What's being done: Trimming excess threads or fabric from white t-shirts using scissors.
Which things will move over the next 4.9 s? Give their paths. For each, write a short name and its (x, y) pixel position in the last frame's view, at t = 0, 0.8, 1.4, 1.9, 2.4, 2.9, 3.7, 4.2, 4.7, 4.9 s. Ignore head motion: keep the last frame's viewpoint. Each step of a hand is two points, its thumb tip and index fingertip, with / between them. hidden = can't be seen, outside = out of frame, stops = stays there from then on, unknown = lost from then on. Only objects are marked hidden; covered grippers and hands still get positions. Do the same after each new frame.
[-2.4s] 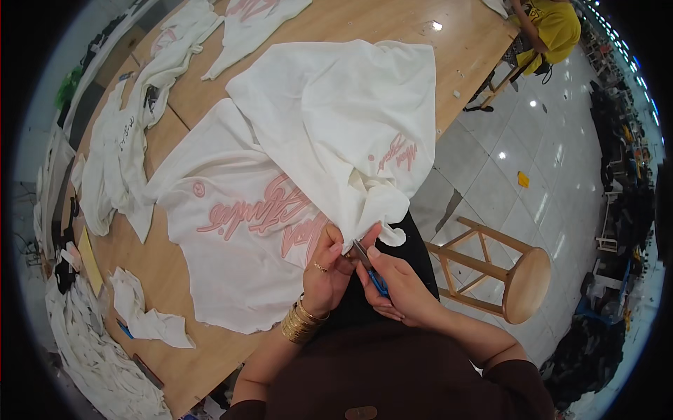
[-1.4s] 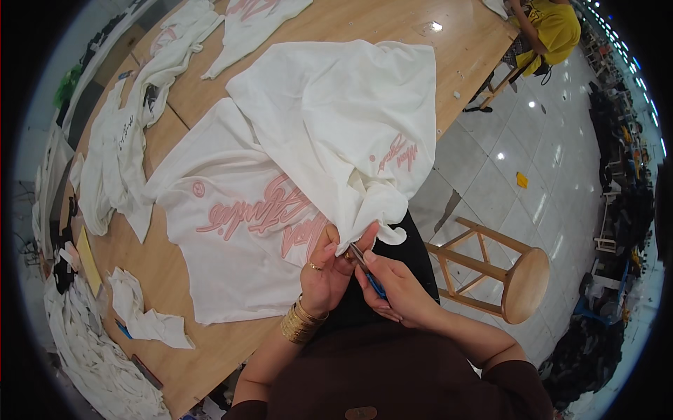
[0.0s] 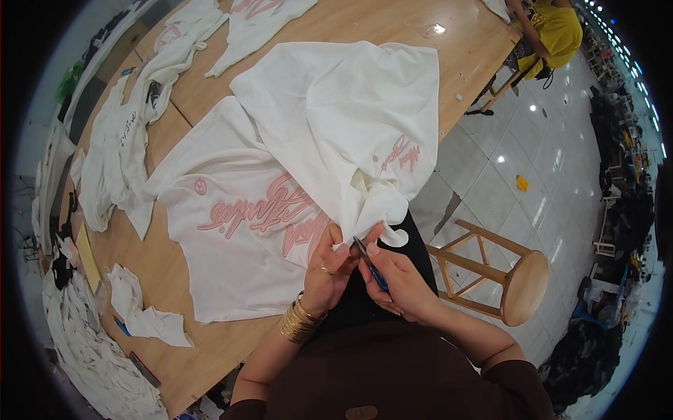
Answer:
blue-handled thread snips: (371, 266) (369, 268) (368, 269) (368, 271) (367, 269) (366, 267) hidden hidden (365, 267) (365, 247)

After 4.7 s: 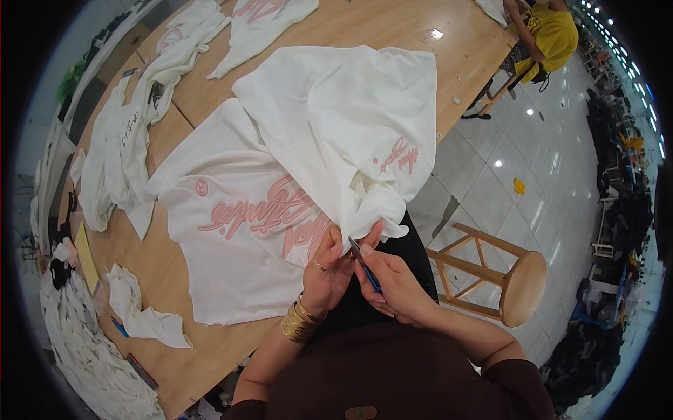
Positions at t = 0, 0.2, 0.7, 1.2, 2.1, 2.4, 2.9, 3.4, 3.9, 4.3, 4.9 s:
blue-handled thread snips: (365, 266) (365, 246) (405, 229) (387, 235) (401, 224) (407, 220) (404, 221) (403, 228) (374, 267) stops
left hand: (340, 243)/(345, 247) (336, 244)/(341, 248) (337, 250)/(329, 250) (343, 241)/(340, 237) (361, 238)/(353, 233) (361, 235)/(353, 236) (359, 235)/(362, 240) (341, 234)/(345, 240) (336, 237)/(344, 243) stops
right hand: (368, 246)/(362, 280) (367, 248)/(361, 266) (383, 240)/(388, 245) (373, 242)/(383, 234) (385, 232)/(393, 220) (390, 228)/(397, 220) (387, 231)/(395, 221) (389, 235)/(394, 220) (378, 247)/(366, 277) stops

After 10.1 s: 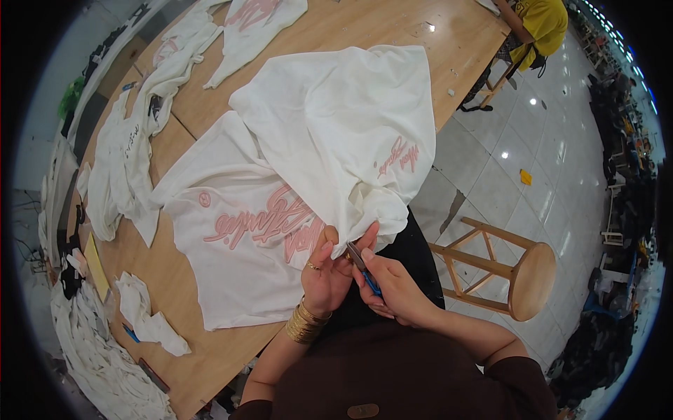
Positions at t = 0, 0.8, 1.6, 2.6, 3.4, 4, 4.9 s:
blue-handled thread snips: (364, 270) (364, 264) (360, 268) (379, 251) (387, 244) (389, 234) (377, 271)
left hand: (329, 244)/(335, 250) (324, 236)/(333, 245) (326, 242)/(335, 245) (337, 260)/(329, 254) (351, 248)/(348, 245) (347, 246)/(350, 246) (343, 253)/(346, 252)
right hand: (368, 251)/(359, 283) (370, 245)/(362, 279) (364, 249)/(355, 281) (371, 249)/(373, 234) (372, 248)/(378, 234) (374, 237)/(379, 223) (384, 250)/(365, 277)

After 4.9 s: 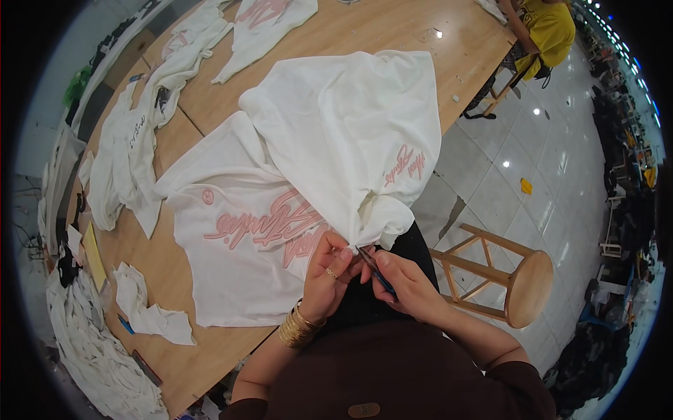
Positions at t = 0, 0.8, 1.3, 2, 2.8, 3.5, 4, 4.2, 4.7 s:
right hand: (385, 252)/(365, 277) (381, 254)/(369, 285) (379, 251)/(368, 280) (381, 259)/(370, 291) (386, 247)/(372, 276) (380, 256)/(371, 287) (381, 261)/(374, 293) (382, 259)/(373, 291) (383, 255)/(372, 284)

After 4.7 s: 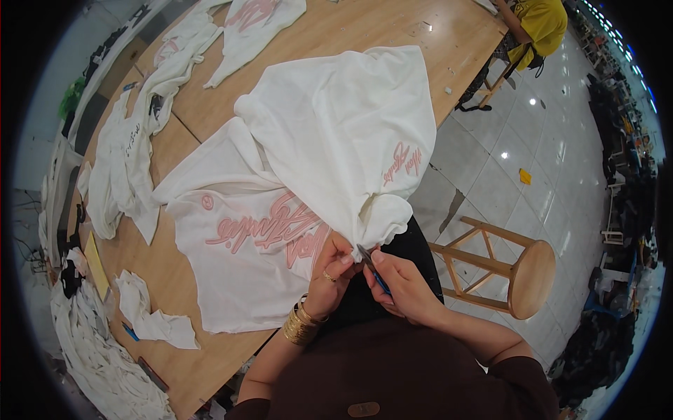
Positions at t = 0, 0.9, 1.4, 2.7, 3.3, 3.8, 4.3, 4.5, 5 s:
blue-handled thread snips: (375, 272) (396, 238) (402, 231) (376, 269) (371, 268) stops
left hand: (348, 255)/(348, 255) (349, 250)/(344, 247) (348, 247)/(348, 249) (339, 247)/(341, 250) (339, 249)/(338, 251) (335, 249)/(335, 250) stops
right hand: (380, 251)/(370, 281) (382, 242)/(388, 228) (388, 238)/(395, 221) (380, 247)/(368, 282) (373, 248)/(365, 281) stops

